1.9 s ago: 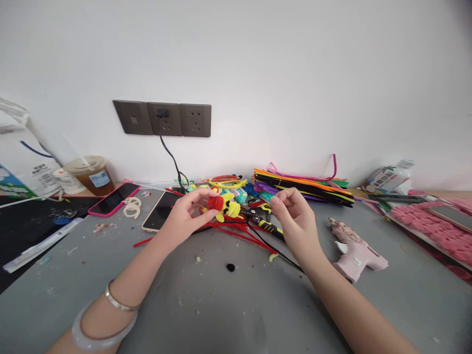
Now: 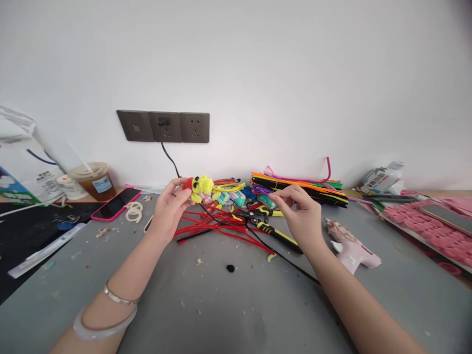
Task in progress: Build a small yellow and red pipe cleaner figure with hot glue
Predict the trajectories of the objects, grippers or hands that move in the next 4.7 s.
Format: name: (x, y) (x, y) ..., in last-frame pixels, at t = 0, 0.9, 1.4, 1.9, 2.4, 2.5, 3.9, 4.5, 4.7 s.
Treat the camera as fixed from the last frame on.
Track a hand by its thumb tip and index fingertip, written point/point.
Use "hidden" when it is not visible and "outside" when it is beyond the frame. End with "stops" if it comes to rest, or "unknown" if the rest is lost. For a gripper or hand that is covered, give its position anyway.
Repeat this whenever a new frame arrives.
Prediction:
yellow and red pipe cleaner figure: (199, 187) (216, 203) (223, 210) (233, 230) (214, 252) (214, 252) (218, 259) stops
left hand: (193, 189)/(190, 183) (208, 202)/(209, 193) (212, 208)/(214, 199) (224, 228)/(226, 217) (210, 248)/(216, 240) (210, 248)/(217, 240) (248, 234)/(241, 244) (252, 261)/(241, 267) (265, 302)/(273, 300)
right hand: (271, 194)/(271, 200) (270, 200)/(280, 205) (257, 204)/(248, 196) (248, 236)/(246, 241) (303, 180)/(300, 183) (304, 180)/(301, 182) (243, 227)/(235, 226) (283, 191)/(284, 187) (278, 193)/(279, 188)

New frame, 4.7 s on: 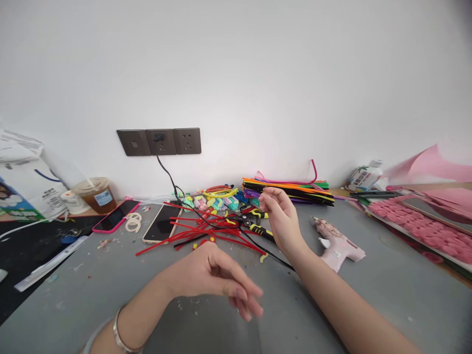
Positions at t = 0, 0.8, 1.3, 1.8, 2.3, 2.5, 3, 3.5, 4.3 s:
left hand: (248, 292)/(258, 292) (249, 283)/(252, 280) (248, 256)/(242, 259) (232, 236)/(230, 240) (234, 240)/(236, 230) (232, 238)/(233, 234) (226, 232)/(227, 239) (217, 217)/(214, 236) (186, 196)/(182, 213)
right hand: (263, 196)/(264, 192) (235, 217)/(239, 229) (242, 207)/(238, 213) (226, 248)/(221, 231) (230, 231)/(229, 223) (227, 232)/(228, 226) (235, 218)/(230, 224) (239, 212)/(235, 219) (240, 212)/(236, 217)

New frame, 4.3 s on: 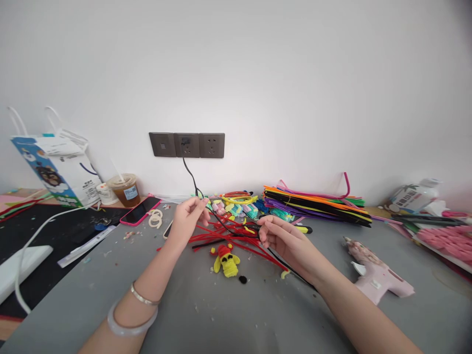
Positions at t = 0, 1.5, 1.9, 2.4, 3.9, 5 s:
left hand: (211, 199)/(204, 215) (201, 212)/(207, 213) (201, 205)/(197, 214) (205, 204)/(204, 205) (211, 209)/(215, 210) (214, 212)/(218, 215)
right hand: (265, 221)/(260, 225) (275, 213)/(271, 217) (289, 205)/(282, 212) (315, 202)/(308, 208) (252, 243)/(247, 247) (292, 228)/(281, 219)

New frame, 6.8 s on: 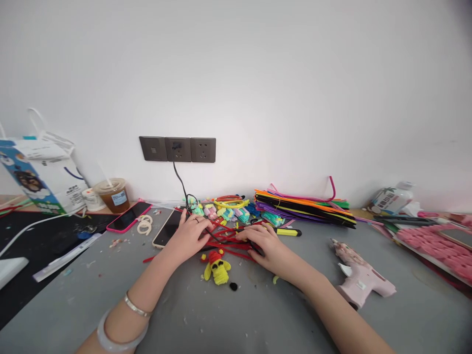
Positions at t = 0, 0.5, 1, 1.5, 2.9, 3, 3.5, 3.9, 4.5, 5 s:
left hand: (205, 234)/(211, 235) (206, 231)/(212, 232) (205, 225)/(210, 223) (206, 224)/(210, 225) (235, 247)/(237, 242) (237, 250)/(240, 246) (232, 241)/(234, 246) (236, 248)/(237, 254) (240, 255)/(239, 259) (242, 262)/(242, 267)
right hand: (255, 250)/(236, 243) (256, 236)/(249, 238) (261, 240)/(256, 250) (261, 242)/(256, 249) (243, 245)/(248, 236) (242, 247)/(246, 238) (245, 242)/(247, 242) (240, 249)/(246, 254) (244, 255)/(246, 260) (245, 263)/(248, 270)

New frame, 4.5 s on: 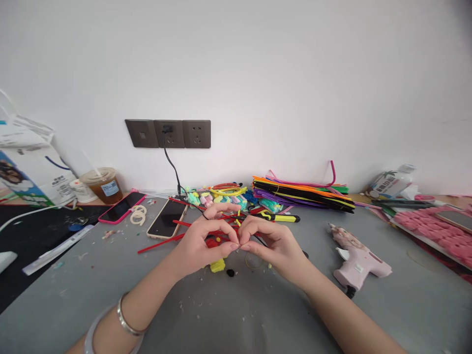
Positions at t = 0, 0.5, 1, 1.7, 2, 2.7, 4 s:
left hand: (236, 243)/(235, 247) (238, 250)/(238, 255) (235, 237)/(233, 241) (233, 240)/(233, 246) (232, 241)/(234, 247) (236, 245)/(232, 241) (211, 210)/(213, 213)
right hand: (240, 243)/(242, 248) (241, 251)/(244, 259) (243, 240)/(246, 241) (241, 241)/(244, 244) (239, 242)/(244, 246) (240, 246)/(242, 253) (215, 261)/(221, 264)

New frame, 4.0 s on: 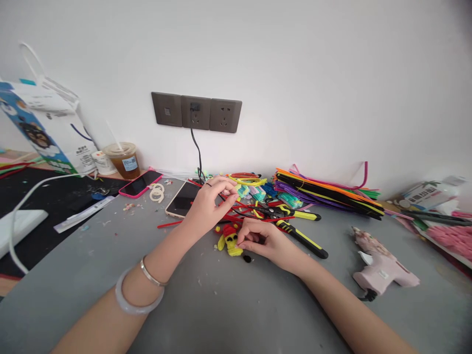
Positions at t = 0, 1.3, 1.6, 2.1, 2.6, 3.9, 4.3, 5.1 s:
left hand: (235, 195)/(237, 198) (238, 196)/(239, 199) (235, 196)/(233, 200) (218, 186)/(215, 200) (211, 192)/(216, 196) (233, 217)/(241, 217) (232, 210)/(239, 215) (237, 212)/(243, 217)
right hand: (236, 244)/(240, 249) (268, 210)/(269, 209) (295, 193)/(297, 191) (337, 181)/(341, 177) (303, 190)/(303, 191) (277, 203)/(276, 206) (268, 211)/(265, 218) (265, 206)/(258, 211)

